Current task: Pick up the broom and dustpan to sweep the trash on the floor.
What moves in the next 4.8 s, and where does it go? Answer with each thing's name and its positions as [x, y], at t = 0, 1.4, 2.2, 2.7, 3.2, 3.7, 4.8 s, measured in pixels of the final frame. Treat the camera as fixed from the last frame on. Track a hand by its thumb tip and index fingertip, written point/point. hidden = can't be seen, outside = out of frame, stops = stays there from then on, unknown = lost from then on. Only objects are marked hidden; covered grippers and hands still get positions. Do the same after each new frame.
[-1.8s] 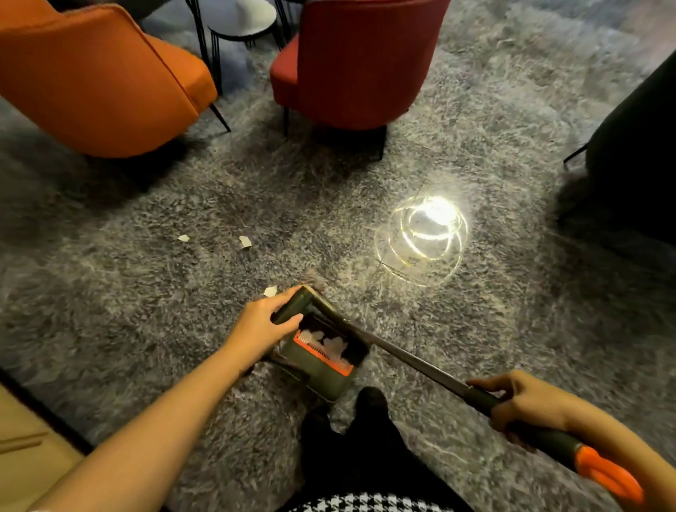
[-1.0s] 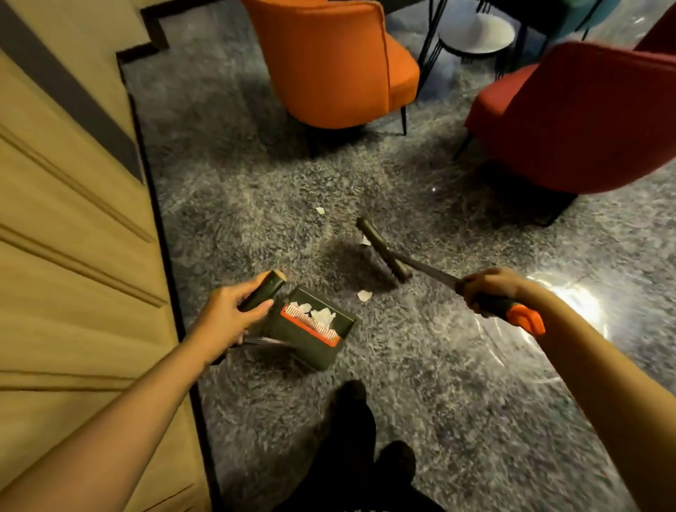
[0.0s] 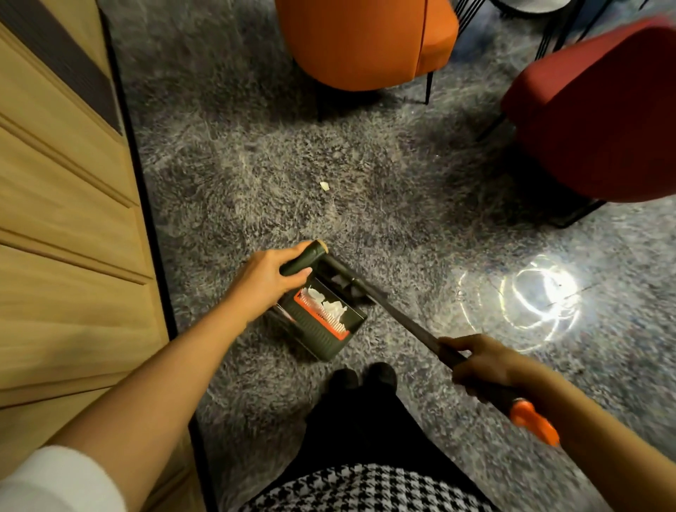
green dustpan with orange comb: [317, 320] [290, 123] [234, 104] [236, 111] [330, 85] [669, 127] outside
broom with orange-tipped handle: [412, 326] [387, 91] [299, 144] [324, 129] [433, 149] outside outside
pile of white paper scraps: [324, 306] [297, 111] [243, 95] [246, 101] [346, 76] outside outside
left hand: [306, 271]/[309, 245] [253, 88]/[250, 72] [222, 58]/[230, 41] [235, 69]/[248, 44] [357, 52]/[381, 24] outside outside
right hand: [458, 376]/[434, 342] [401, 114]/[398, 113] [310, 164]/[304, 162] [335, 154]/[330, 151] [443, 183]/[445, 174] outside outside

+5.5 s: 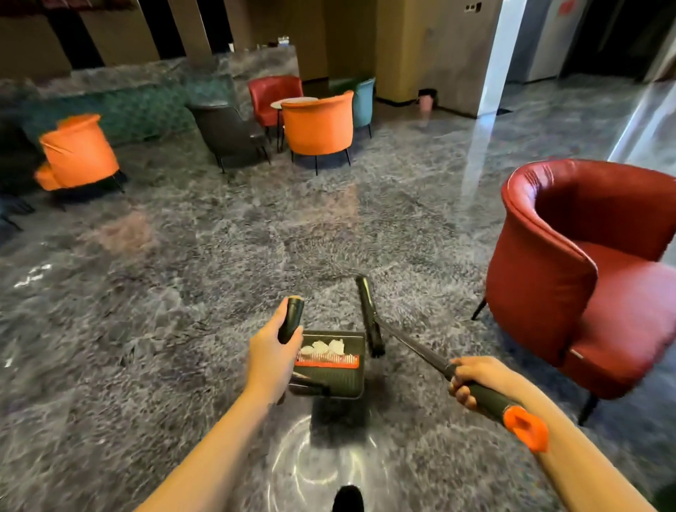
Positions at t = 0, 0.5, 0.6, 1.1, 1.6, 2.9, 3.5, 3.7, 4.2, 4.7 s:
green dustpan with orange comb: [327, 367] [353, 197] [360, 175] [371, 131] [393, 104] [416, 70] [409, 62] stops
broom with orange-tipped handle: [425, 354] [399, 196] [398, 174] [401, 131] [415, 107] [429, 68] [423, 59] [422, 59] [419, 59] [413, 61]
pile of white paper scraps: [324, 347] [352, 190] [359, 169] [371, 127] [392, 101] [415, 68] [409, 61] stops
left hand: [299, 328]/[286, 296] [338, 171]/[332, 159] [343, 157]/[338, 147] [365, 115]/[361, 109] [388, 94]/[384, 90] [410, 63]/[408, 61] [407, 56]/[405, 54] stops
right hand: [454, 386]/[450, 371] [408, 205]/[403, 202] [406, 187]/[403, 182] [406, 133]/[405, 135] [419, 110]/[418, 113] [432, 69]/[431, 69] [425, 60]/[425, 58] [423, 60]/[423, 58] [420, 60]/[420, 58] [414, 62]/[413, 60]

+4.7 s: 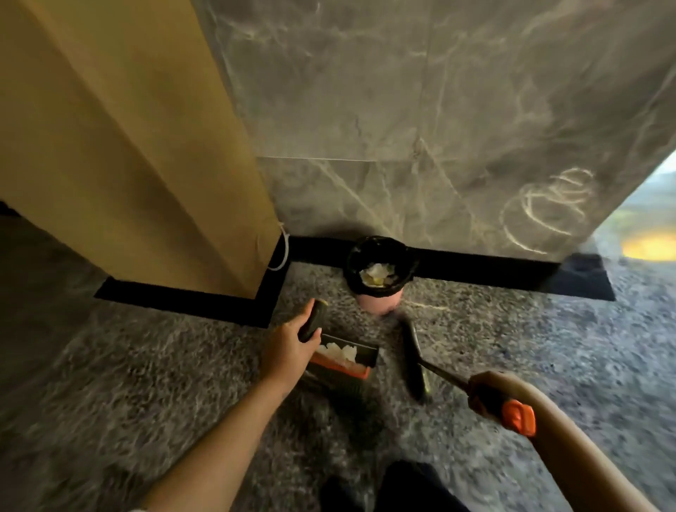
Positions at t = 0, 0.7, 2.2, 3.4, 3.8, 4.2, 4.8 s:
green dustpan with orange comb: [339, 368] [293, 316] [235, 248] [278, 254] [280, 256] [276, 256] [279, 251]
broom with orange-tipped handle: [452, 379] [372, 361] [350, 351] [358, 381] stops
pile of white paper scraps: [339, 354] [299, 302] [249, 242] [294, 275] stops
left hand: [319, 326]/[310, 295] [290, 284]/[291, 253] [250, 278]/[256, 235] [272, 332]/[304, 341] [269, 332]/[294, 342] [267, 334]/[293, 328] [265, 329]/[294, 322]
right hand: [472, 388]/[475, 392] [380, 396]/[378, 393] [337, 436]/[363, 392] [345, 460]/[371, 415] [345, 457]/[372, 415] [345, 452]/[371, 411] [344, 453]/[367, 412]

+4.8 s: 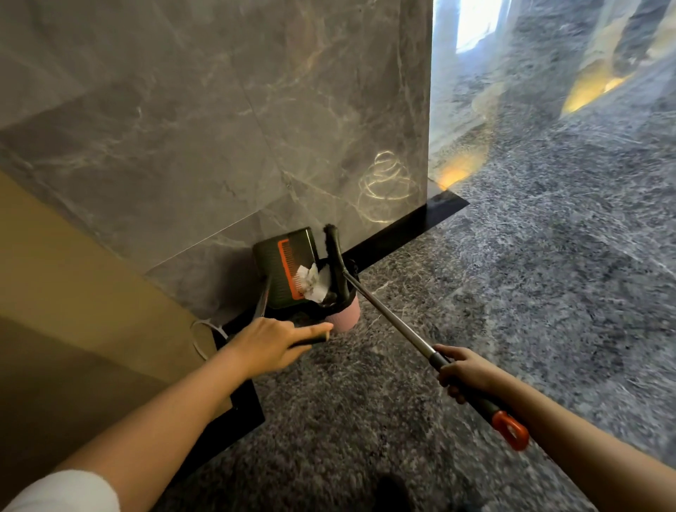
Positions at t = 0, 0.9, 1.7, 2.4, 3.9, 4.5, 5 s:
green dustpan with orange comb: [283, 272] [292, 274] [296, 272] [295, 273] [287, 277] [281, 312] [273, 338]
pile of white paper scraps: [312, 282] [316, 290] [312, 286] [318, 282] [309, 288] [293, 299] [288, 317]
left hand: [317, 342]/[337, 314] [334, 354]/[362, 332] [328, 362]/[358, 346] [328, 353]/[356, 330] [322, 341]/[345, 313] [269, 286]/[260, 249] [185, 295]/[159, 269]
right hand: [441, 379]/[426, 346] [452, 370]/[436, 333] [454, 375]/[438, 338] [453, 375]/[439, 339] [448, 379]/[440, 359] [440, 379]/[428, 356] [442, 375]/[427, 355]

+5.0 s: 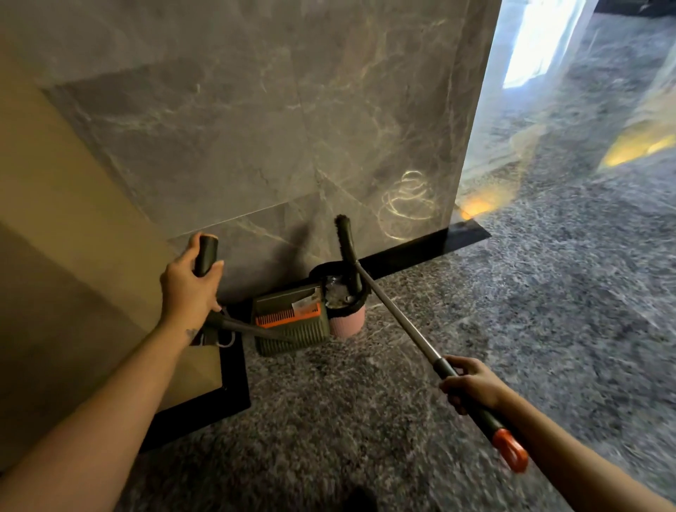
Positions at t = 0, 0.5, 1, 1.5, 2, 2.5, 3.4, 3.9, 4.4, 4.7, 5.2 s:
green dustpan with orange comb: [287, 321] [265, 329] [257, 321] [306, 296] [321, 280] [301, 284] [318, 256] [326, 259] [321, 257] [299, 276] [361, 259]
broom with orange-tipped handle: [410, 328] [377, 319] [383, 322] [419, 333] [421, 335] [414, 324] [412, 326] [419, 328] [418, 329] [413, 318] [457, 297]
pile of white paper scraps: [305, 304] [281, 309] [277, 305] [325, 290] [344, 285] [323, 282] [330, 272] [341, 282] hidden hidden hidden
left hand: [216, 263]/[196, 234] [173, 272]/[143, 239] [211, 271]/[193, 231] [298, 247]/[295, 207] [323, 231]/[338, 195] [251, 195]/[253, 164] [342, 333]/[384, 325] [330, 344]/[375, 361] [342, 310]/[374, 291] [291, 220]/[288, 184] [309, 178]/[296, 141]
right hand: [442, 391]/[431, 369] [405, 368]/[395, 350] [418, 375]/[409, 349] [459, 399]/[449, 364] [456, 399]/[446, 366] [450, 390]/[441, 355] [446, 387]/[437, 353] [450, 387]/[441, 355] [447, 387]/[441, 352] [443, 378]/[434, 345] [488, 369]/[483, 333]

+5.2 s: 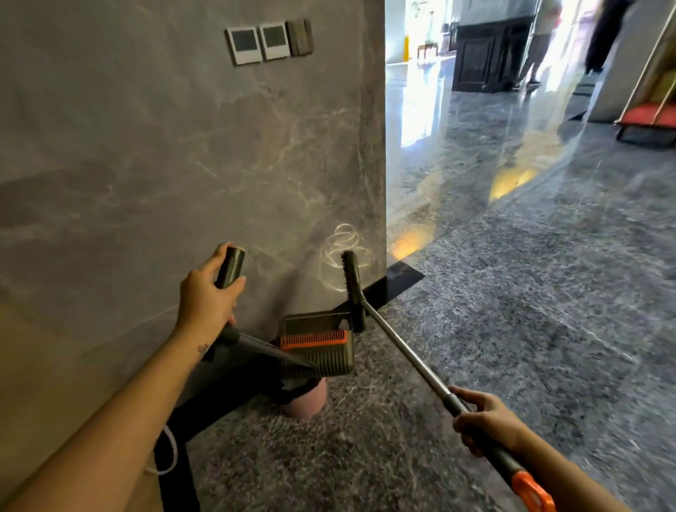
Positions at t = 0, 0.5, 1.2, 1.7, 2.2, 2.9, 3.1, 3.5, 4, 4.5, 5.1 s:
green dustpan with orange comb: [314, 346] [447, 304] outside outside outside outside hidden hidden hidden hidden hidden
broom with orange-tipped handle: [414, 359] [549, 350] outside outside outside hidden hidden hidden hidden hidden hidden
left hand: [246, 275]/[227, 239] [427, 246]/[422, 215] outside outside outside unknown
right hand: [461, 431]/[446, 391] [577, 424]/[566, 387] outside outside outside unknown

